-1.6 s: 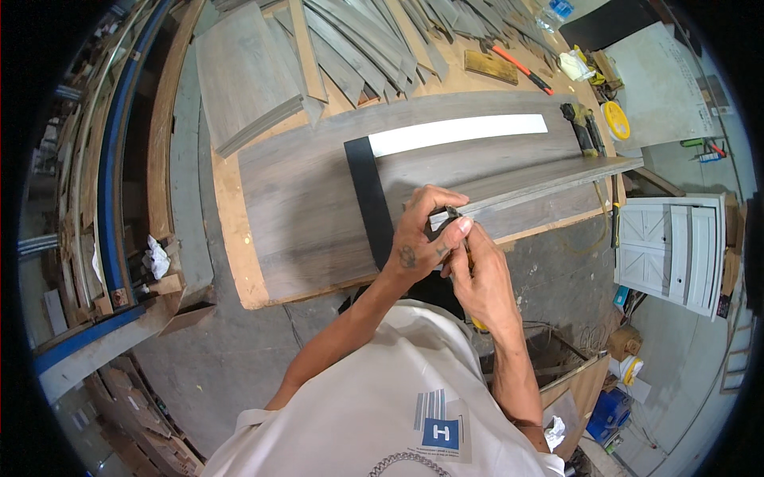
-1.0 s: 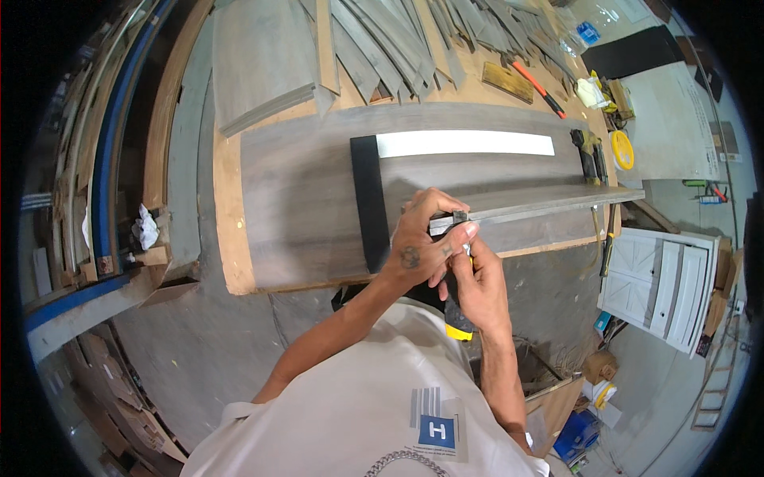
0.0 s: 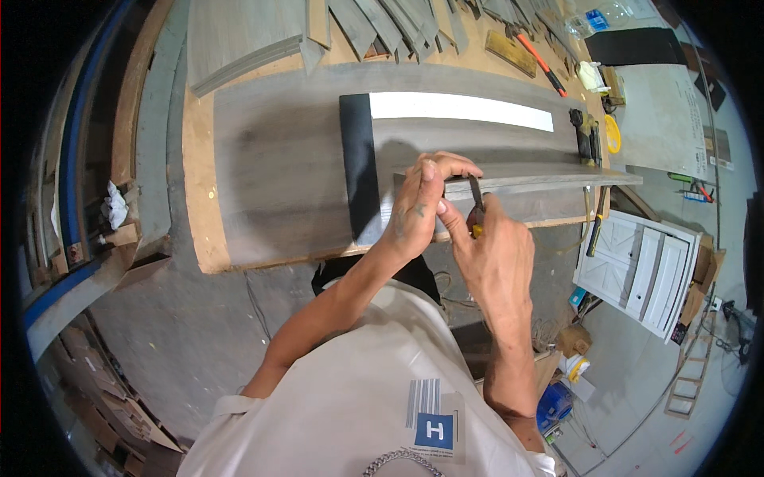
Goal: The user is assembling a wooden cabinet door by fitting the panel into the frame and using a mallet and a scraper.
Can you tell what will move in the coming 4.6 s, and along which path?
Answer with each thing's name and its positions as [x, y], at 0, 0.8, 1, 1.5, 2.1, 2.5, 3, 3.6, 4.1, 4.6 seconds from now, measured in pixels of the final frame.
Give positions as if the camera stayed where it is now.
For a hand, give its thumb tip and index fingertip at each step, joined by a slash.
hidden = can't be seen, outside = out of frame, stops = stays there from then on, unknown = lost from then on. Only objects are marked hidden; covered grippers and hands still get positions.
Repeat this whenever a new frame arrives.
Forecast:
grey wooden cabinet door: [525, 199] [508, 187] [507, 187] [510, 189] [521, 197] [529, 200] [533, 180] [531, 175] [531, 180] [514, 189]
scraper with black and yellow handle: [477, 221] [487, 217] [487, 216] [523, 244] [555, 223] [564, 200] [495, 252] [490, 259] [489, 265] [522, 230]
left hand: [428, 164]/[473, 174] [434, 165]/[476, 171] [434, 163]/[477, 171] [479, 187]/[473, 161] [462, 191]/[467, 180] [485, 198]/[473, 177] [464, 193]/[477, 195] [469, 189]/[482, 193] [468, 189]/[483, 196] [466, 176]/[484, 183]
right hand: [440, 205]/[476, 230] [446, 196]/[485, 227] [446, 199]/[482, 224] [504, 206]/[517, 221] [547, 175]/[546, 170] [556, 189]/[554, 170] [488, 219]/[483, 183] [497, 217]/[495, 183] [495, 214]/[491, 186] [522, 219]/[528, 205]

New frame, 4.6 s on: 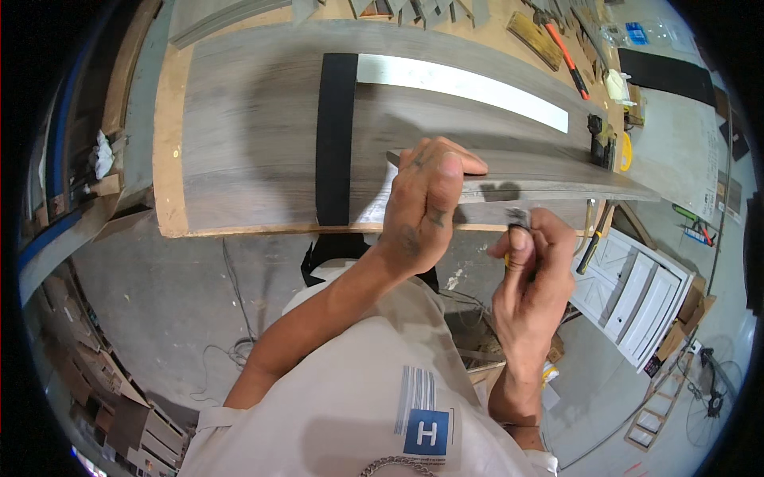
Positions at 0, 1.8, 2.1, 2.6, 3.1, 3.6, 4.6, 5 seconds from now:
grey wooden cabinet door: [513, 191] [526, 194] [502, 205] [496, 222] [488, 235] [503, 205] [506, 202] [505, 199]
scraper with black and yellow handle: [513, 244] [508, 251] [554, 204] [541, 166] [531, 163] [523, 162] [531, 142] [520, 146]
left hand: [451, 163]/[476, 175] [452, 153]/[478, 170] [451, 149]/[477, 168] [456, 190]/[469, 178] [424, 233]/[459, 159] [408, 185]/[443, 151] [397, 177]/[442, 152] [395, 172]/[440, 150]
right hand: [516, 231]/[528, 215] [464, 217]/[497, 220] [522, 200]/[526, 185] [507, 210]/[516, 189] [499, 206]/[481, 176] [487, 191]/[483, 164] [518, 162]/[480, 158] [499, 163]/[493, 153]

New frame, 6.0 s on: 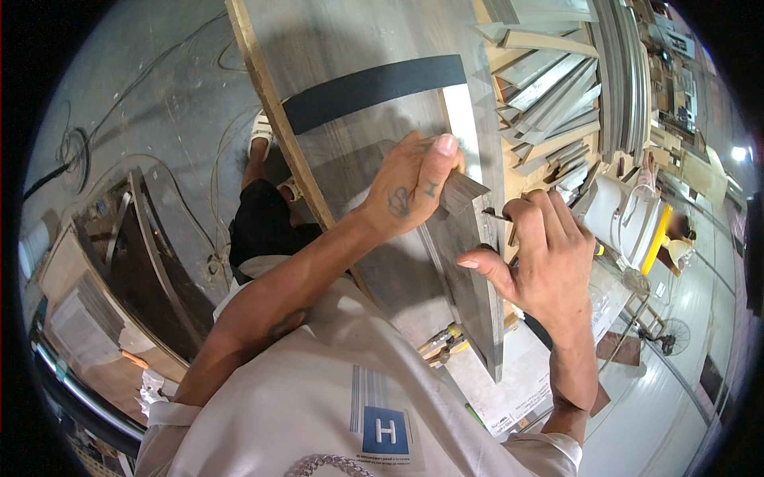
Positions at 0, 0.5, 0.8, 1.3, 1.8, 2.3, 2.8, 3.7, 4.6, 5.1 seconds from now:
grey wooden cabinet door: [460, 265] [462, 267] [463, 266] [463, 272] [468, 270] [465, 270] [464, 266] [466, 264] [464, 267] [473, 283]
scraper with black and yellow handle: [540, 229] [544, 226] [547, 228] [549, 245] [554, 253] [544, 250] [551, 241] [562, 217] [560, 233] [583, 265]
left hand: [446, 140]/[445, 180] [448, 138]/[448, 180] [450, 137]/[448, 180] [449, 136]/[447, 176] [455, 136]/[451, 172] [452, 132]/[451, 174] [446, 130]/[446, 175] [453, 134]/[447, 174] [446, 132]/[443, 177] [492, 203]/[476, 184]
right hand: [458, 264]/[515, 223] [463, 253]/[523, 227] [467, 245]/[518, 227] [462, 267]/[522, 234] [466, 233]/[512, 230] [466, 248]/[511, 231] [488, 222]/[491, 172] [468, 269]/[520, 214] [486, 220]/[487, 175] [536, 229]/[543, 207]

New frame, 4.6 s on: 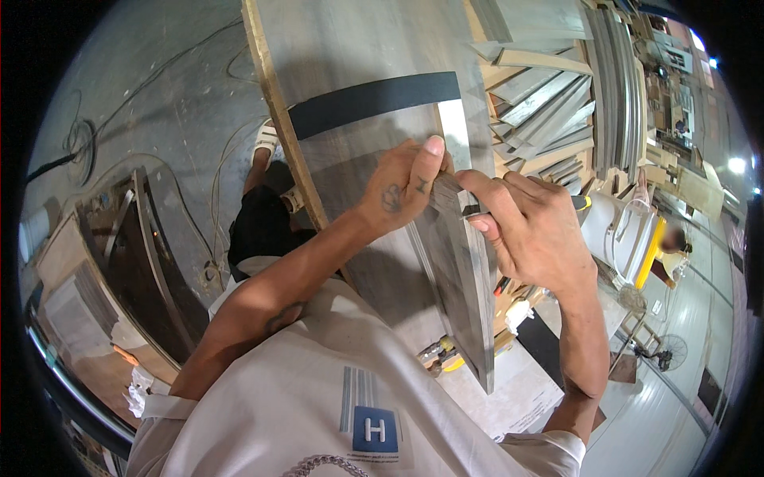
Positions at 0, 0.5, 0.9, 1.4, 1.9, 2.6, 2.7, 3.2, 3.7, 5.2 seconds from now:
grey wooden cabinet door: [451, 267] [458, 278] [452, 314] [434, 305] [439, 324] [440, 319] [442, 320] [445, 314] [434, 294] outside
scraper with black and yellow handle: [528, 206] [535, 243] [513, 351] [522, 289] stops
left hand: [434, 137]/[433, 183] [474, 199]/[462, 186] [438, 189]/[441, 168] [424, 168]/[423, 151] [426, 196]/[405, 156] [420, 184]/[391, 150] [427, 186]/[398, 150] [435, 190]/[408, 144] [411, 187]/[402, 124] [616, 476]/[663, 471]
right hand: [470, 217]/[471, 175] [521, 229]/[529, 210] [539, 318]/[542, 318] [541, 289]/[551, 288] [482, 384]/[479, 374] [478, 376]/[469, 373] [481, 375]/[470, 374] [484, 373]/[470, 377] [468, 360]/[474, 355] outside

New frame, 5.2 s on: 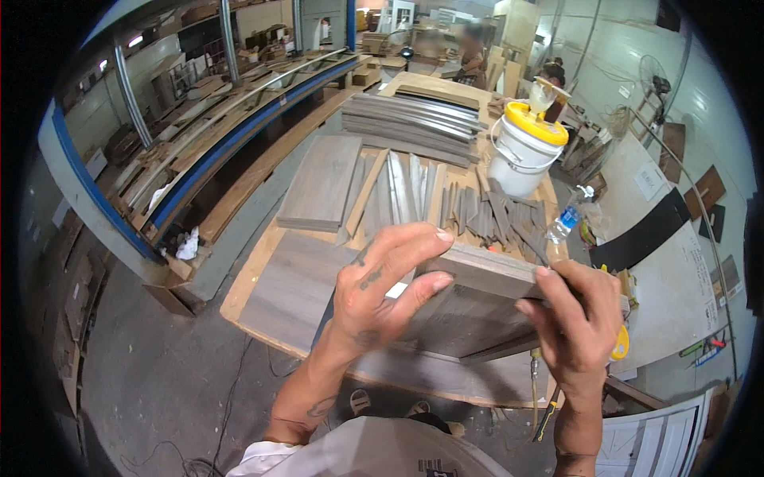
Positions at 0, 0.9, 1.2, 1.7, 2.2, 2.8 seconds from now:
grey wooden cabinet door: [477, 308] [455, 266] [419, 330] [418, 359] [421, 359] [447, 377]
left hand: [445, 283]/[442, 237] [409, 233]/[378, 183] [325, 324]/[293, 316] [339, 386]/[318, 383] [347, 364]/[326, 351] [375, 361]/[338, 346]
right hand: [526, 305]/[545, 272] [477, 336]/[489, 314] [471, 327]/[474, 305] [497, 377]/[511, 362] [523, 389]/[535, 383] [556, 383]/[564, 387]

